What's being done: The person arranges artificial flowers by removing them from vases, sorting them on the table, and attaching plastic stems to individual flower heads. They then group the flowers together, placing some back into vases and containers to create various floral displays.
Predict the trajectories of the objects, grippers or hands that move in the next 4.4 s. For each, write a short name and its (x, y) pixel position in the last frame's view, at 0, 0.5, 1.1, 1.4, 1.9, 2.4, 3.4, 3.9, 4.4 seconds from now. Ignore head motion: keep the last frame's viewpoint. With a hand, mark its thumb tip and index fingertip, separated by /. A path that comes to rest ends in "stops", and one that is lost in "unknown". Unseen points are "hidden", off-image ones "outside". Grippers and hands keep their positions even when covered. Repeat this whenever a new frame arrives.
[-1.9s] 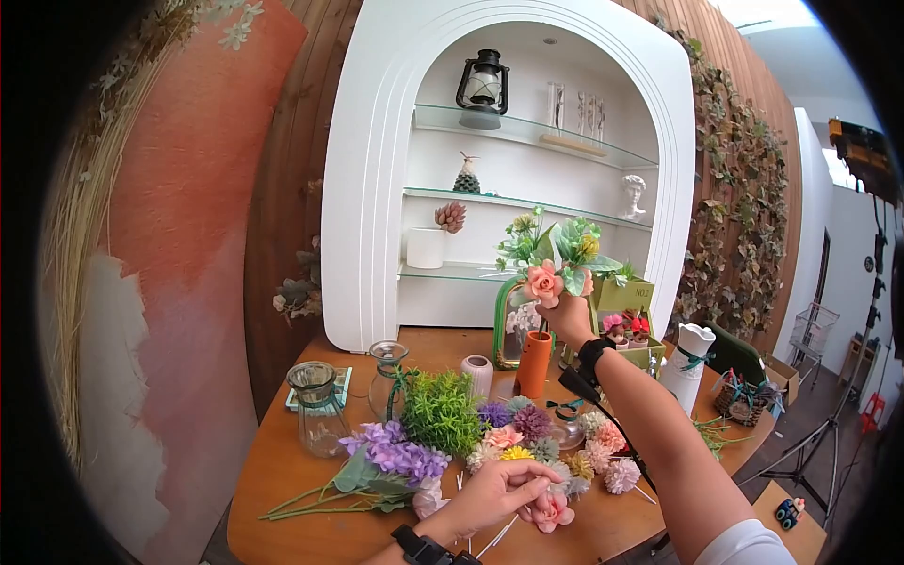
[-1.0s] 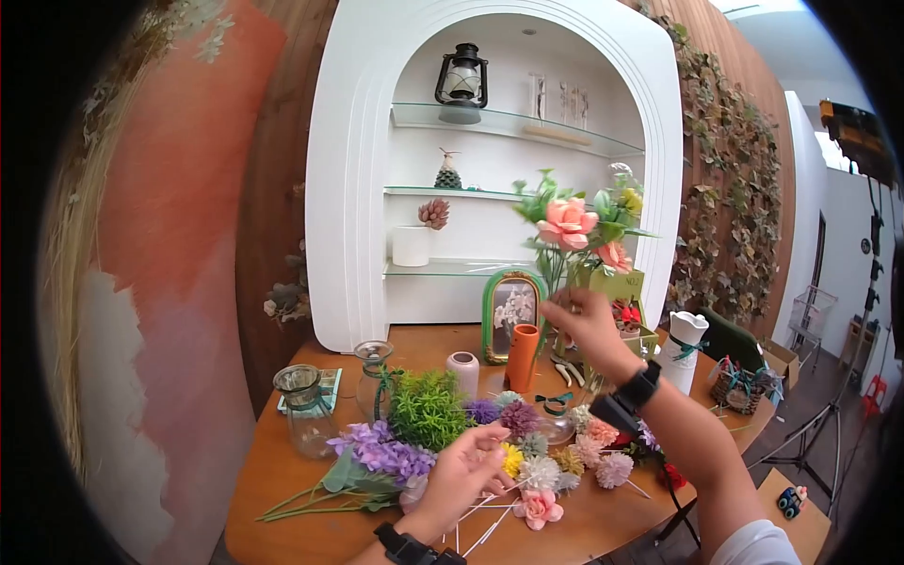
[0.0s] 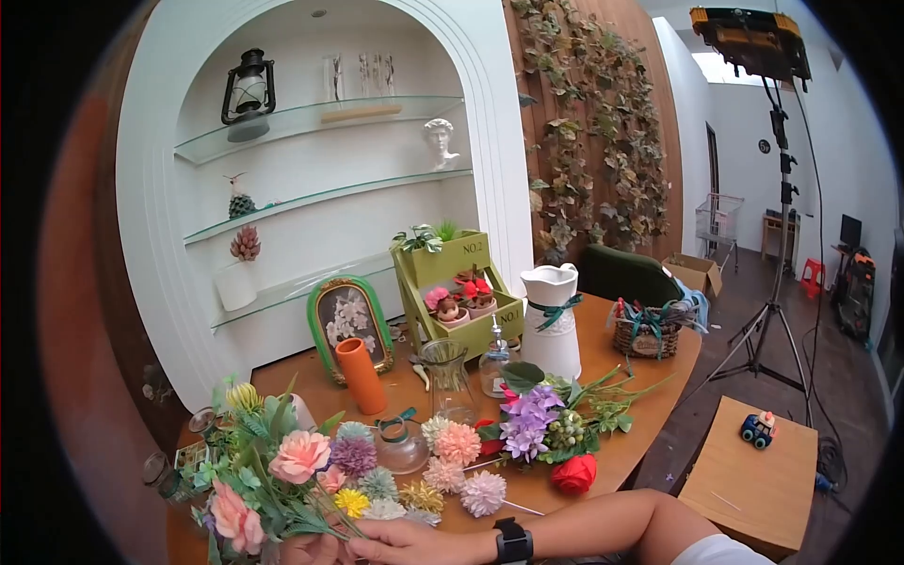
peach rose bouquet with green leaves: (266, 473) (214, 452) (286, 427) (285, 422) (257, 417) (224, 414) (245, 426) (231, 419) (258, 437)
left hand: (326, 529)/(348, 545) (270, 507)/(284, 502) (340, 540)/(348, 518) (341, 544)/(340, 523) (325, 533)/(320, 510) (298, 518)/(293, 494) (295, 508)/(292, 494) (293, 506)/(291, 498) (302, 512)/(312, 505)
right hand: (355, 541)/(355, 559) outside outside outside outside outside/(345, 561) unknown

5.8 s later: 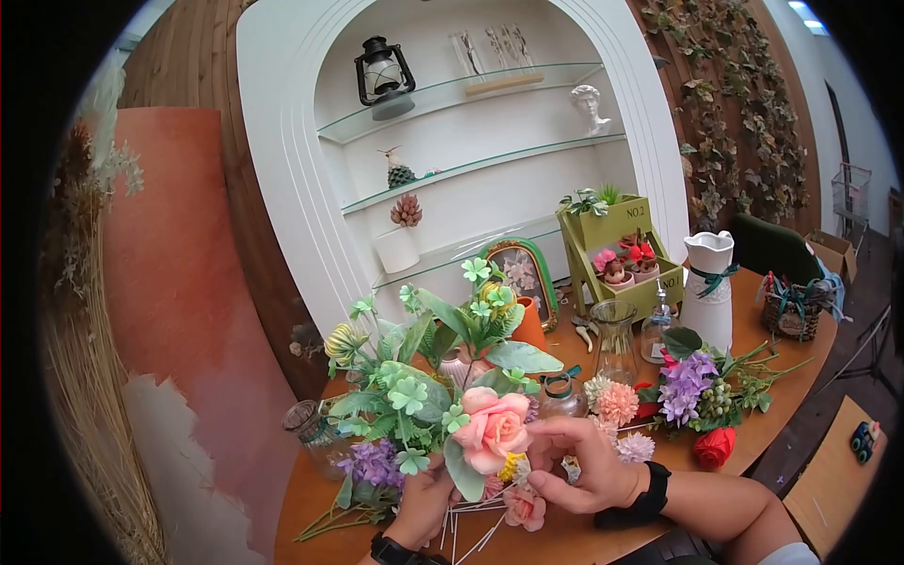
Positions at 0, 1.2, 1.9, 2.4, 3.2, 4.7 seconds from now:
peach rose bouquet with green leaves: (441, 384) (437, 379) (425, 371) (385, 356) (353, 376) (401, 287)
left hand: (464, 462)/(467, 460) (462, 465)/(471, 455) (458, 459)/(466, 453) (424, 446)/(434, 460) (450, 449)/(461, 441) (436, 337)/(435, 345)
right hand: (531, 477)/(522, 443) (523, 475)/(537, 475) (526, 465)/(541, 464) (527, 447)/(543, 451) (509, 499)/(515, 492) (516, 486)/(535, 483)

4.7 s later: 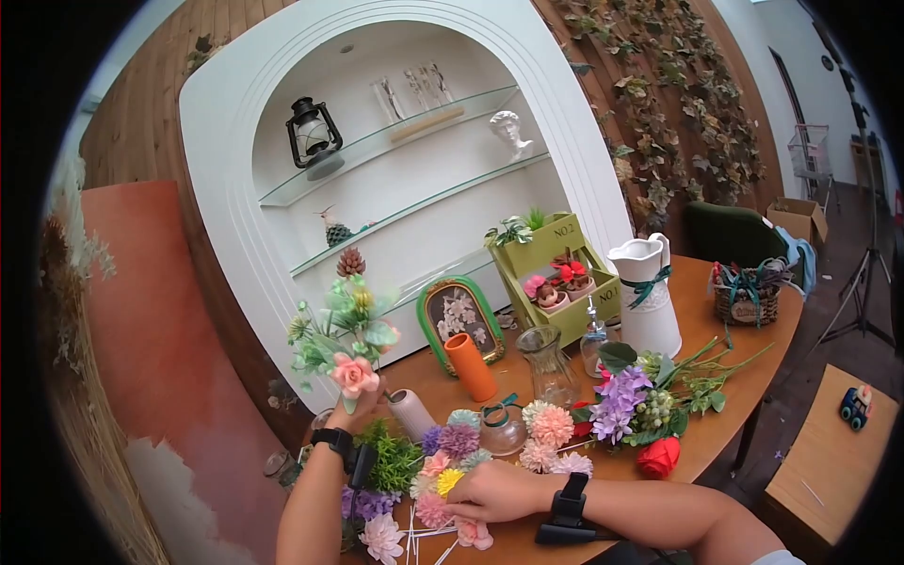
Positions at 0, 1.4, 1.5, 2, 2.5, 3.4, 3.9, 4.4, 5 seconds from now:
peach rose bouquet with green leaves: (343, 342) (385, 350) stops
bushy green artificial foliage bunch: (388, 460) (388, 460) (388, 460) (388, 460) (388, 460) (388, 460) (388, 460) (382, 451) (367, 458)
left hand: (382, 382)/(384, 388) (442, 509)/(461, 502) (447, 514)/(469, 507) (448, 516)/(465, 507) (450, 516)/(465, 509) (448, 515)/(467, 508) (374, 484)/(354, 444) (363, 476)/(358, 471) (330, 479)/(326, 485)
right hand: (450, 511)/(471, 508) (466, 513)/(482, 498) (469, 512)/(476, 500) (467, 508)/(474, 497) (473, 506)/(472, 496) (470, 509)/(473, 500) (471, 510)/(473, 501) (469, 509)/(473, 499) (448, 491)/(446, 465)

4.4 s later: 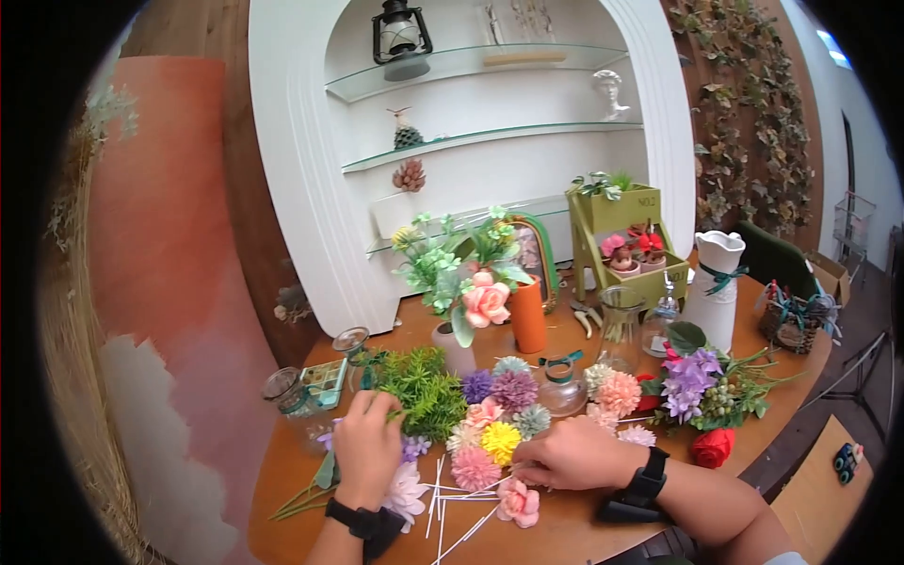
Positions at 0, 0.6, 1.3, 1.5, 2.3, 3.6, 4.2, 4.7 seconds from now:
bushy green artificial foliage bunch: (420, 390) (417, 396) (479, 416) (484, 420) (544, 389) (546, 406) (639, 212) (615, 260)
left hand: (398, 418)/(394, 411) (372, 420)/(369, 429) (476, 484)/(479, 490) (497, 509)/(507, 504) (496, 509)/(497, 504) (478, 456)/(466, 428) (462, 437)/(463, 426) (459, 434)/(460, 423)
right hand: (524, 474)/(527, 462) (515, 451)/(518, 419) (511, 472)/(513, 433) (528, 462)/(514, 424) (560, 441)/(570, 395) (581, 422)/(586, 389) (679, 242)/(690, 210) (645, 270)/(654, 226)

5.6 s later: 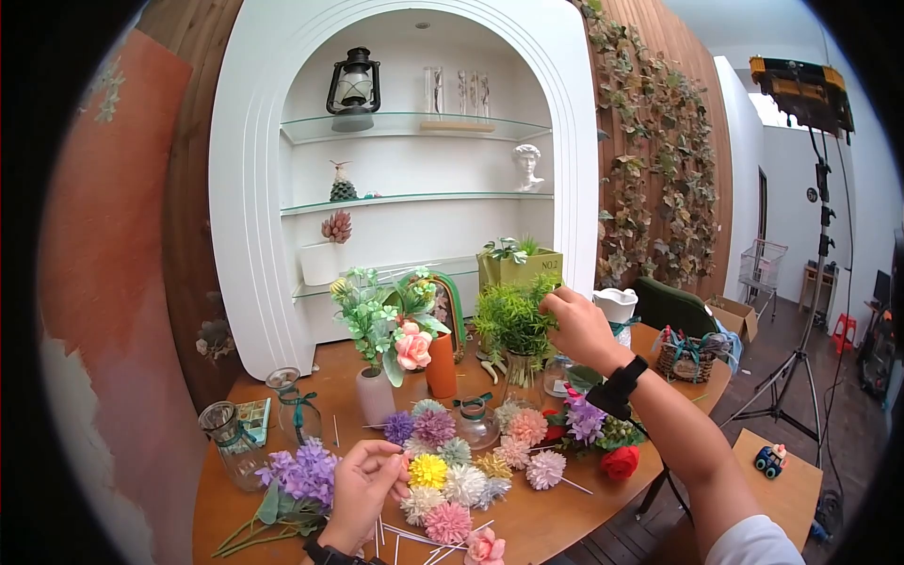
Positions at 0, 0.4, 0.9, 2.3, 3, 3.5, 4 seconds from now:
bushy green artificial foliage bunch: (517, 316) (520, 315) (514, 278) (246, 349) (246, 348) (227, 253) (542, 211)
left hand: (397, 459)/(396, 451) (400, 458)/(401, 452) (402, 460)/(407, 455) (415, 463)/(421, 456) (417, 464)/(421, 461) (404, 460)/(407, 453) (399, 426)/(355, 371)
right hand: (555, 331)/(546, 310) (552, 333)/(548, 317) (553, 284)/(554, 277) (268, 377)/(260, 365) (266, 373)/(255, 335) (283, 243)/(278, 225) (598, 235)/(604, 225)

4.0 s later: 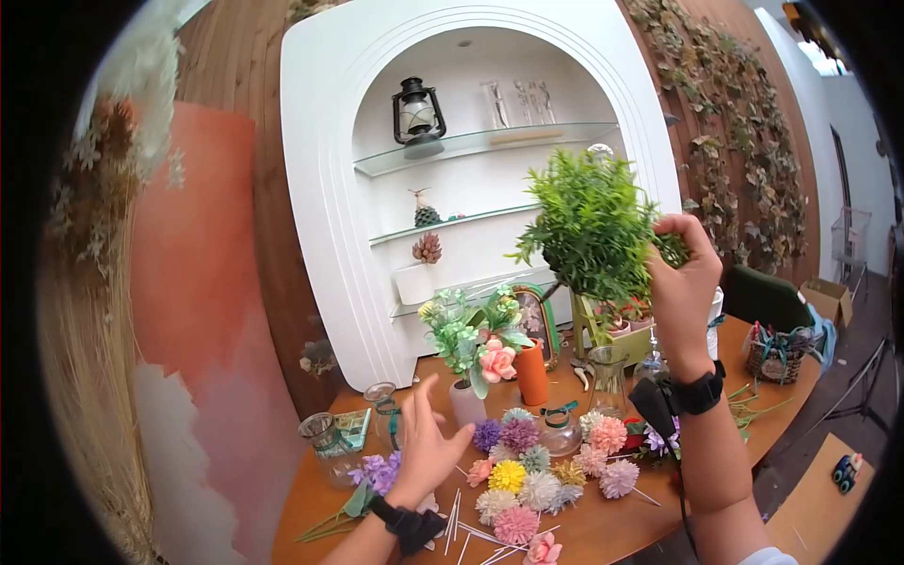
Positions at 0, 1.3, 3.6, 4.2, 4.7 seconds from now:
peach rose bouquet with green leaves: (475, 332) (496, 229) (513, 300) stops
bushy green artificial foliage bunch: (593, 229) (686, 225) (686, 228) (572, 289) (425, 342)
left hand: (478, 435)/(440, 385) (487, 237)/(487, 235) (530, 267)/(532, 263) (451, 436)/(453, 460) (481, 463)/(483, 487)
right hand: (651, 246)/(657, 235) (723, 246)/(727, 240) (720, 246)/(725, 238) (631, 293)/(636, 280) (458, 329)/(454, 318)

